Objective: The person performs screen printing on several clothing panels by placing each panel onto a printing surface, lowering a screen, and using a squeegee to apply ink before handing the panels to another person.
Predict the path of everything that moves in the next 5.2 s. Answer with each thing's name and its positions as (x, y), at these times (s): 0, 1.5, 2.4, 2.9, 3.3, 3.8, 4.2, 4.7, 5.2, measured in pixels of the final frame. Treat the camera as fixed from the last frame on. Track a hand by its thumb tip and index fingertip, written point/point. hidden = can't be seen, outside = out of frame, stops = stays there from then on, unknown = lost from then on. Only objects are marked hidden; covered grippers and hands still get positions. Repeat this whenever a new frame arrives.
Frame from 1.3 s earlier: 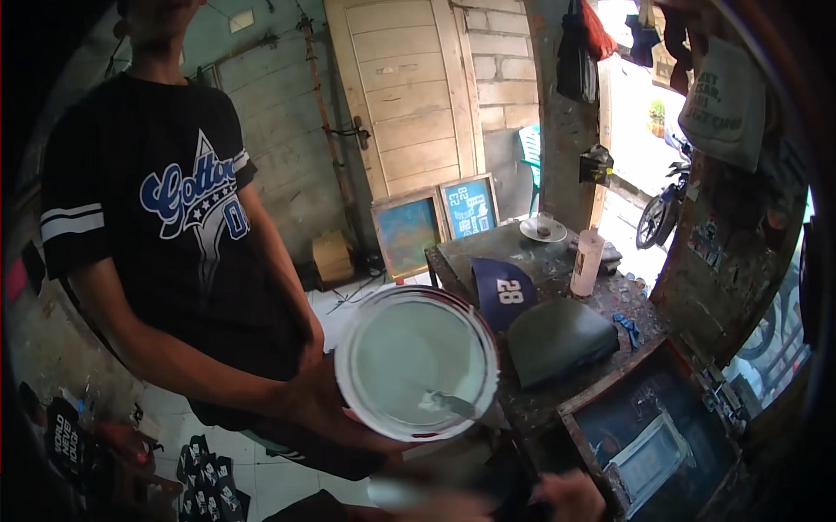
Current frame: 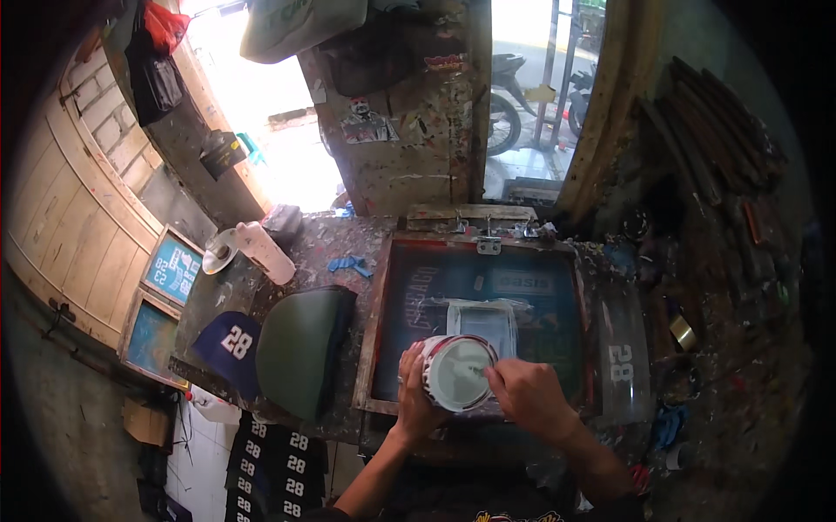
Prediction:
can of white ink: (457, 373) (440, 298) (321, 227) (322, 238) stops
ink spoon: (475, 372) (514, 294) (314, 216) (326, 219) (326, 219) (326, 219) (326, 219) hidden hidden
wood-framed blue printing screen: (478, 326) (478, 326) (478, 326) (478, 326) (478, 326) (481, 323) (456, 281) (454, 169) (497, 162)
small wooden squeegee: hidden (473, 403) (473, 403) (464, 380) (476, 311) (480, 392) (477, 278) hidden hidden
green cap panel with 28: hidden hidden hidden hidden hidden hidden (458, 370) (350, 474) (315, 473)
left hand: (463, 394)/(420, 355) (439, 329)/(414, 282) (349, 232)/(306, 239) (424, 403)/(407, 369) (418, 422)/(409, 406) (422, 417)/(409, 385) (412, 343)/(369, 313) (298, 492)/(292, 486) (425, 439)/(417, 419)
right hand: (479, 376)/(494, 380) (534, 297)/(546, 310) (526, 420)/(534, 408) (476, 386)/(475, 378) (485, 311)/(481, 304) (485, 399)/(483, 388) (455, 294)/(503, 274) (463, 102)/(463, 96) (527, 79)/(503, 69)

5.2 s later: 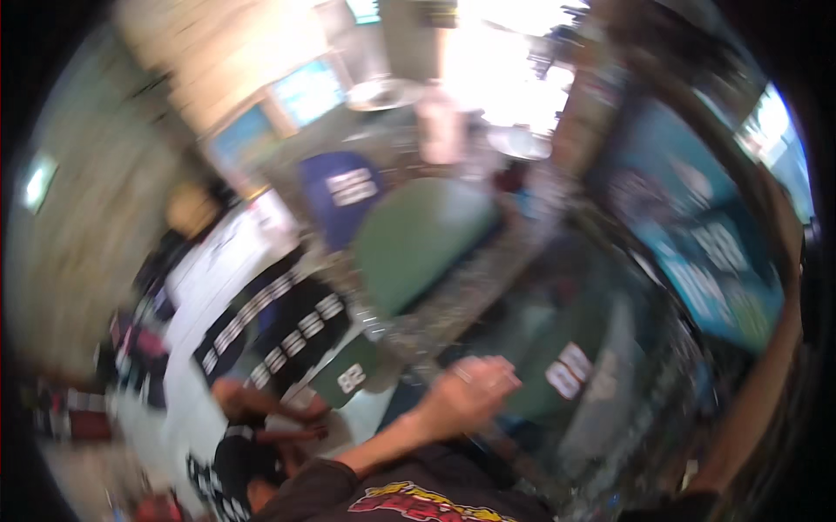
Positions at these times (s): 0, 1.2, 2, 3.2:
wood-framed blue printing screen: (692, 222) (676, 207) (687, 218) (576, 337)
clear alignment film marked 28: (607, 385) (607, 385) (595, 388) (651, 469)
left hand: (481, 412)/(494, 392) (489, 407)/(518, 380) (526, 431)/(545, 402) (470, 386)/(476, 363)
right hand: (767, 194)/(755, 166) (745, 142)/(742, 150) (736, 155)/(734, 164) (590, 334)/(591, 325)

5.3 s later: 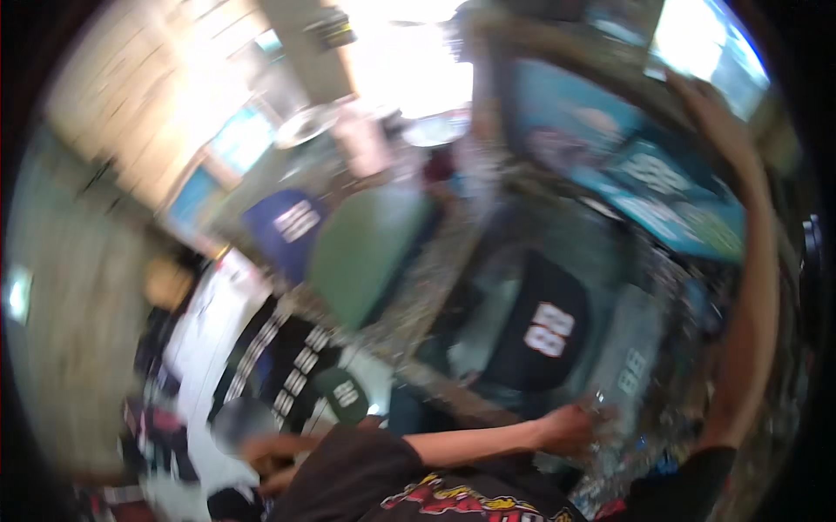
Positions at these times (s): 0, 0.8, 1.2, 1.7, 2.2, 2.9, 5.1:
wood-framed blue printing screen: (624, 157) (645, 145) (637, 145) (636, 143) (667, 186) (566, 302) (636, 140)
clear alignment film marked 28: (627, 365) (576, 343) (576, 343) (576, 343) (630, 365) (606, 340) (606, 340)
black cap panel with 28: (543, 326) (550, 334) (549, 334) (549, 333) (559, 335) hidden (308, 394)
left hand: (589, 452)/(613, 427) (489, 383)/(507, 347) (487, 382)/(507, 345) (485, 382)/(503, 345) (591, 391)/(605, 367) (463, 366)/(458, 347) (360, 358)/(348, 340)
right hand: (685, 90)/(696, 84) (661, 56)/(680, 68) (662, 56)/(677, 62) (662, 55)/(675, 64) (648, 81)/(668, 107) (543, 368)/(541, 361) (688, 86)/(678, 68)

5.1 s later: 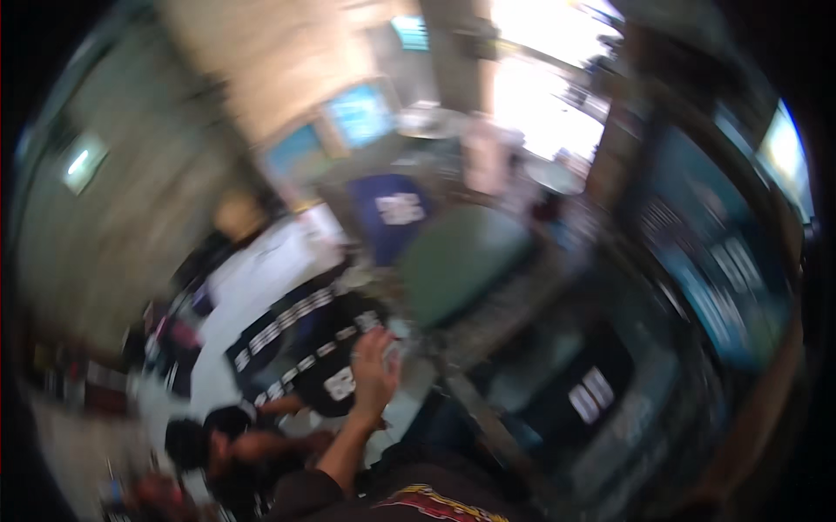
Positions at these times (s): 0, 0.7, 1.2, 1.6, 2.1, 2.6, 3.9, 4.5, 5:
wood-framed blue printing screen: (705, 241) (713, 247) (711, 243) (710, 245) (722, 262) (677, 366) (598, 366) (670, 279) (690, 270)
small wooden squeegee: hidden hidden hidden hidden hidden (661, 337) (551, 427) hidden hidden
clear alignment film marked 28: (630, 428) (630, 428) (630, 428) (630, 428) (605, 419) (645, 501) stops
black cap panel with 28: (584, 391) (575, 398) (576, 395) (577, 396) (578, 397) (578, 397) (578, 397) (578, 397) (331, 401)
left hand: (402, 362)/(398, 342) (511, 424)/(540, 396) (511, 423)/(538, 394) unknown
right hand: (761, 203)/(757, 183) (753, 172)/(759, 190) (756, 176)/(759, 183) (753, 170)/(761, 179) (753, 182)/(758, 193) (648, 328)/(666, 334) (550, 438)/(558, 426) (726, 257)/(747, 270) unknown

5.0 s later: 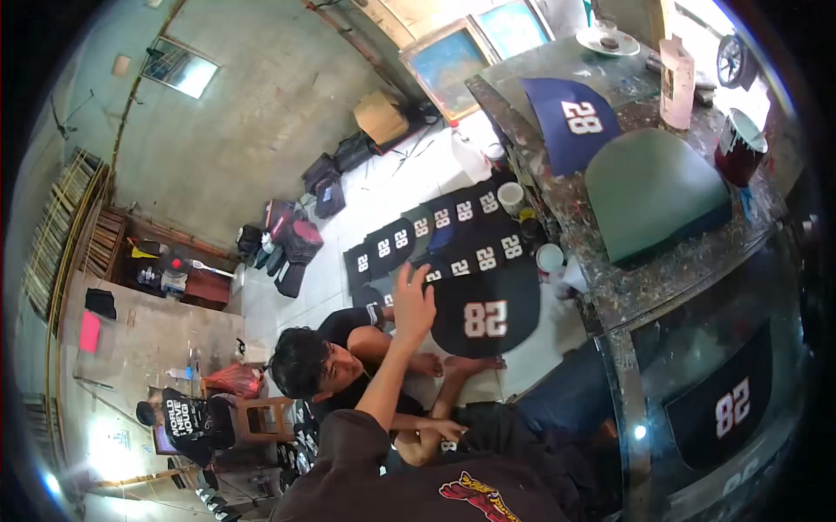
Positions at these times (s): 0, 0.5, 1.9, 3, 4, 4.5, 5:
clear alignment film marked 28: (738, 480) (739, 427) hidden hidden hidden hidden hidden
black cap panel with 28: (485, 313) (538, 358) hidden hidden hidden hidden hidden
black cap panel with 28: (725, 405) (725, 405) (729, 401) (736, 416) (736, 416) (736, 416) (518, 324)
left hand: (425, 280)/(422, 263) (671, 445)/(694, 432) (654, 407)/(689, 396) (749, 289)/(781, 261) (660, 374)/(673, 349) (755, 363)/(762, 313) (465, 281)/(464, 262)

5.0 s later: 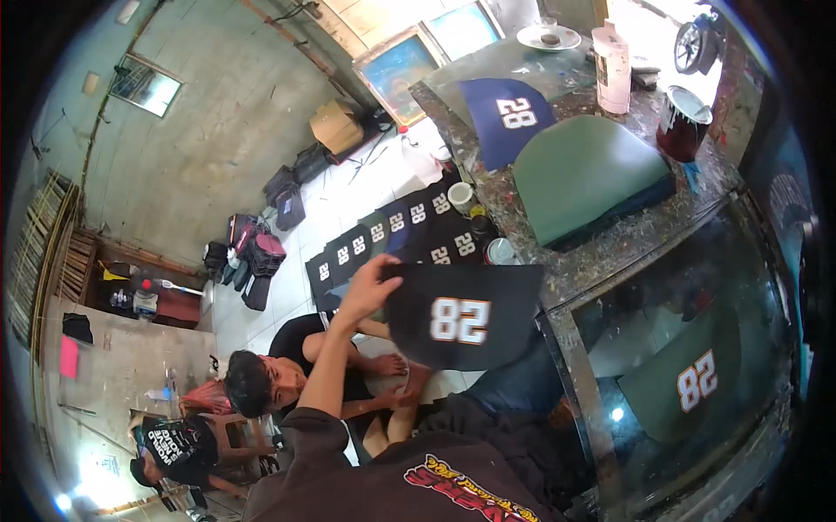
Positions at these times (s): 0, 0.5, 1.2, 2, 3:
black cap panel with 28: (461, 317) (439, 323) hidden hidden hidden
green cap panel with 28: (690, 378) (690, 378) (679, 369) (680, 372) (674, 422)
left hand: (406, 280)/(405, 262) outside (611, 383)/(649, 361) (613, 384)/(650, 362) (674, 293)/(688, 257)

